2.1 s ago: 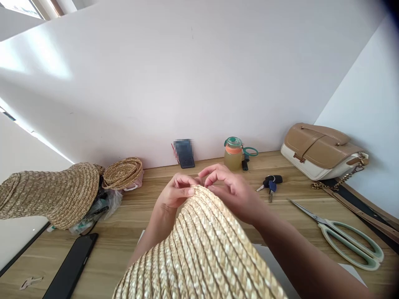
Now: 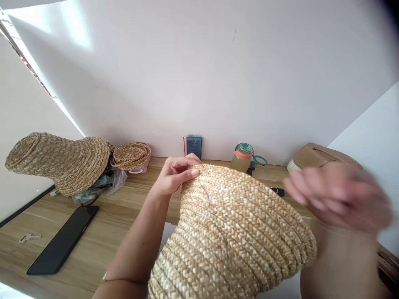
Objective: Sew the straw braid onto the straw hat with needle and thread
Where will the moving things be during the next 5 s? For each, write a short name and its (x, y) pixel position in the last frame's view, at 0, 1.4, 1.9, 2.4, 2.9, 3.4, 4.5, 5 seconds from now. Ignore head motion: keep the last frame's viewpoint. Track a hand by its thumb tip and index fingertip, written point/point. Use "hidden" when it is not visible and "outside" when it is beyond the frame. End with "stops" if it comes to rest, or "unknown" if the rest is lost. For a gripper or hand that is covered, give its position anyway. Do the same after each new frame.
woven straw hat: (224, 233) (221, 243) (227, 239) (234, 238) (233, 240) (227, 241) (225, 248) (215, 232)
sewing needle with thread: hidden (224, 172) (248, 158) (242, 160) (236, 162) (228, 165) (262, 150) (283, 147)
left hand: (199, 174)/(202, 172) (206, 191)/(202, 197) (206, 190)/(206, 195) (212, 190)/(216, 190) (212, 189)/(212, 189) (214, 191)/(215, 193) (214, 195)/(216, 196) (206, 185)/(206, 190)
right hand: (311, 173)/(307, 196) (234, 160)/(222, 157) (252, 154)/(254, 153) (282, 158)/(289, 151) (311, 157)/(320, 152) (219, 191)/(217, 189) (260, 166)/(262, 171) unknown

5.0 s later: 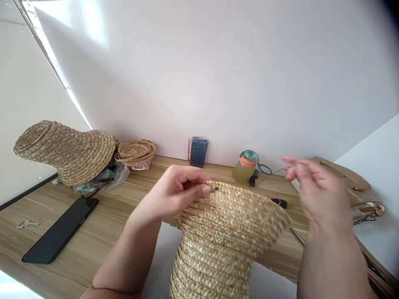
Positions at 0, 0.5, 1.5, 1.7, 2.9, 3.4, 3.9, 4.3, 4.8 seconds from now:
woven straw hat: (221, 237) (223, 213) (221, 215) (220, 215) (220, 213) (220, 214) (220, 212) (221, 211) (223, 210)
sewing needle with thread: (297, 158) (324, 157) hidden hidden hidden hidden (248, 196) (263, 207) (258, 252)
left hand: (215, 188)/(213, 193) (215, 178)/(215, 184) (214, 178)/(216, 182) (214, 178)/(217, 182) (214, 178)/(217, 182) (215, 178)/(219, 180) (212, 176)/(216, 180) (212, 175)/(215, 179) (214, 174)/(219, 171)

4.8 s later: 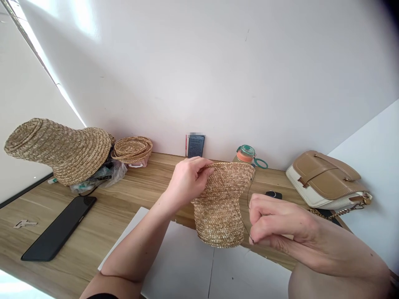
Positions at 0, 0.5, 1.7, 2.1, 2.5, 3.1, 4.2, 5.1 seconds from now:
woven straw hat: (219, 203) (224, 205) (226, 210) (224, 213) (221, 209) (219, 206) stops
sewing needle with thread: (252, 241) (258, 262) (273, 208) (245, 193) (245, 186) (269, 154) (240, 218) hidden
left hand: (210, 169)/(216, 166) (223, 176)/(229, 173) (228, 202)/(225, 204) (227, 195)/(227, 196) (217, 180)/(216, 182) (208, 172)/(203, 175) (219, 175)/(226, 167) (212, 173)/(217, 174)
right hand: (262, 239)/(259, 254) (267, 248)/(268, 265) (287, 208)/(284, 210) (252, 189)/(247, 198) (249, 183)/(245, 190) (262, 164)/(262, 166) (238, 211)/(237, 219) (245, 211)/(241, 219)

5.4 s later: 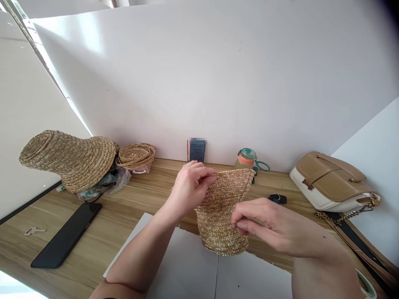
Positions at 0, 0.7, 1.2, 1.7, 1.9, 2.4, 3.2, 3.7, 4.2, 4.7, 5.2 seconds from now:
woven straw hat: (223, 210) (214, 214) (218, 237) (210, 246) (211, 240) (210, 248) (209, 242) (209, 240) (212, 231) (214, 238) (212, 246)
sewing needle with thread: hidden hidden (238, 176) hidden hidden hidden hidden hidden hidden (303, 161) (244, 180)
left hand: (214, 177)/(219, 177) (204, 179)/(208, 180) (210, 202)/(220, 211) (214, 202)/(222, 204) (214, 199)/(221, 202) (215, 201)/(225, 208) (216, 201)/(221, 203) (216, 198)/(221, 199) (214, 191)/(217, 193) (219, 197)/(224, 198) (223, 201)/(233, 204)

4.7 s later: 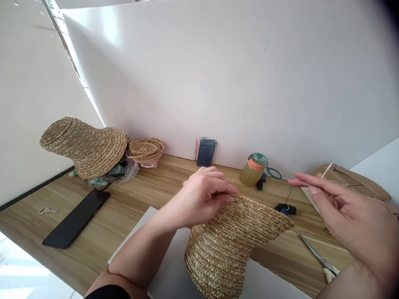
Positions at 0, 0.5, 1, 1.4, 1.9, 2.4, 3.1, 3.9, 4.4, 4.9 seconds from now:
woven straw hat: (228, 239) (225, 247) (227, 238) (227, 240) (228, 243) (231, 251) (230, 251) (227, 251) (223, 271) (220, 249)
sewing needle with thread: (326, 172) (263, 184) (262, 180) (262, 179) (268, 187) (262, 180) (261, 180) (261, 184) (270, 208) (254, 183)
left hand: (235, 199)/(238, 201) (239, 203)/(249, 208) (233, 205)/(235, 192) (232, 198)/(234, 199) (238, 200)/(241, 203) (232, 205)/(251, 206) (229, 210)/(240, 213) (230, 207)/(245, 207) (231, 224)/(244, 228) (230, 206)/(238, 204)
right hand: (307, 193)/(293, 181) (254, 211)/(250, 210) (255, 205)/(253, 209) (255, 204)/(253, 207) (256, 208)/(253, 205) (255, 211)/(254, 215) (255, 211)/(251, 214) (254, 212)/(251, 217) (258, 230)/(254, 235) (246, 208)/(242, 209)

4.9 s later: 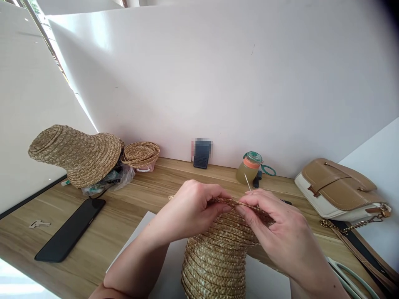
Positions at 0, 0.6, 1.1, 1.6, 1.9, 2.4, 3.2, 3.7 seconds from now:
sewing needle with thread: (247, 183) (248, 183) (250, 182) (249, 182) (248, 181) (263, 175) (249, 182) (247, 184)
left hand: (226, 206)/(234, 205) (223, 205)/(230, 213) (224, 204)/(229, 211) (224, 204)/(229, 212) (226, 206)/(233, 210) (225, 203)/(232, 206) (229, 205)/(237, 206) (229, 209)/(234, 212)
right hand: (241, 207)/(238, 209) (243, 208)/(239, 211) (244, 207)/(240, 210) (244, 206)/(240, 209) (242, 206)/(239, 210) (257, 196)/(244, 192) (247, 206)/(243, 214) (245, 211)/(242, 220)

